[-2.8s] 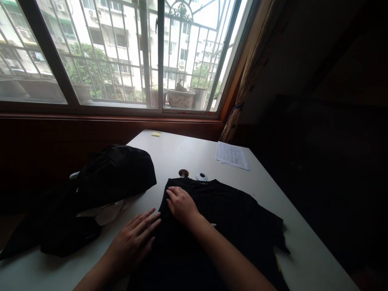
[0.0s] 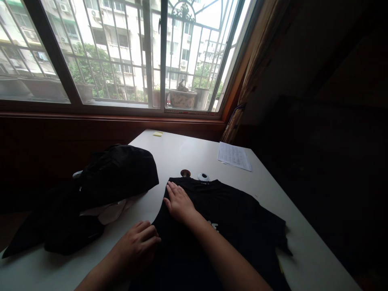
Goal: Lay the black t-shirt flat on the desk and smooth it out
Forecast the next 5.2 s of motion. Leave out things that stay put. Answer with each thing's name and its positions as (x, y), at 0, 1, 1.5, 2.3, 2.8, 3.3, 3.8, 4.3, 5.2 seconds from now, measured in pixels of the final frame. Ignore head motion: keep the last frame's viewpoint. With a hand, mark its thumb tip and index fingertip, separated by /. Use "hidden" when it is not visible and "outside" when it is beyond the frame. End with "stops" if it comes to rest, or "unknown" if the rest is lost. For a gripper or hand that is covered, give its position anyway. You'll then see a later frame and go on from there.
left hand: (155, 241)/(162, 244) (157, 244)/(163, 244) (159, 242)/(169, 221) (159, 247)/(175, 237) (155, 248)/(170, 242) (153, 238)/(163, 236) (155, 237)/(167, 230) (175, 225)/(185, 221) (242, 205)/(244, 196)
right hand: (164, 199)/(166, 186) (170, 179)/(168, 171) (171, 186)/(168, 183) (165, 194)/(166, 181) (180, 189)/(178, 178) (191, 237)/(185, 216) (274, 226)/(274, 219) (274, 221)/(280, 214) (280, 218)/(291, 214)

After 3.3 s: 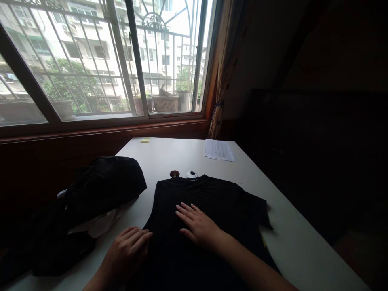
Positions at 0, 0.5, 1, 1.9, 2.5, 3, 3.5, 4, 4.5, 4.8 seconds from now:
left hand: (145, 240)/(155, 237) (148, 240)/(159, 231) (166, 224)/(175, 219) (228, 194)/(229, 185) (227, 190)/(226, 181) (228, 190)/(225, 180) (224, 189)/(224, 179) (223, 181)/(221, 179) (220, 181)/(221, 183) (228, 183)/(224, 183)
right hand: (182, 232)/(175, 214) (256, 207)/(256, 201) (258, 203)/(262, 196) (261, 199)/(270, 194) (262, 197)/(274, 189) (263, 194)/(272, 186) (243, 201)/(240, 191) (256, 222)/(252, 217) (261, 231)/(253, 226) (261, 229)/(253, 225)

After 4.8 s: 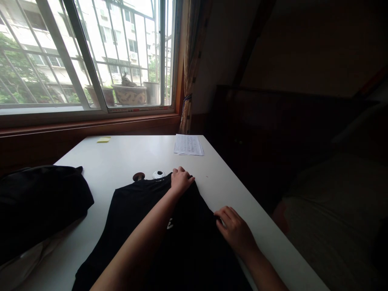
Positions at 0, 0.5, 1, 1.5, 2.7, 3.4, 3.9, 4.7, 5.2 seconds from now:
left hand: (194, 178)/(190, 179) (196, 180)/(194, 168) (198, 185)/(193, 167) (185, 191)/(185, 171) (190, 180)/(190, 174) (200, 193)/(204, 186) (200, 196)/(200, 182) (195, 192)/(200, 191) (195, 195)/(199, 191)
right hand: (221, 219)/(215, 217) (221, 220)/(212, 216) (219, 225)/(214, 225) (217, 224)/(207, 220) (218, 218)/(213, 219) (218, 218)/(216, 220) (217, 220)/(208, 213) (210, 231)/(206, 231) (204, 237)/(201, 237)

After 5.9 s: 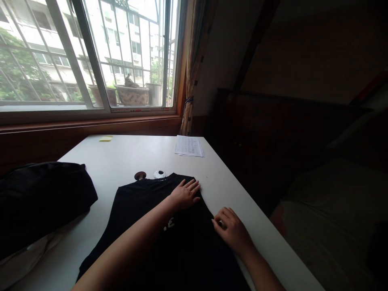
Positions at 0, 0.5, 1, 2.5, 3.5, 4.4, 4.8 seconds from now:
left hand: (200, 198)/(202, 186) (197, 187)/(196, 176) (205, 216)/(206, 199) (217, 249)/(219, 222) (204, 195)/(200, 182) (204, 195)/(200, 181) unknown
right hand: (216, 219)/(217, 225) (214, 217)/(220, 226) (221, 212)/(218, 223) (226, 210)/(221, 221) (221, 212)/(219, 222) stops

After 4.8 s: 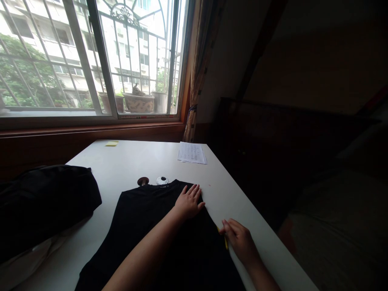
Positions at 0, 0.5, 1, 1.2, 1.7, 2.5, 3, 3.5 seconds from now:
black t-shirt with white lettering: (165, 242) (164, 242) (165, 243) (164, 244) (165, 245) (162, 239) (161, 235) (161, 235)
right hand: (223, 223)/(222, 234) (223, 223)/(222, 234) (224, 222)/(222, 233) (223, 222)/(222, 234) (222, 223)/(221, 234) (191, 197)/(189, 191) (190, 197)/(190, 188) (180, 190)/(176, 185)

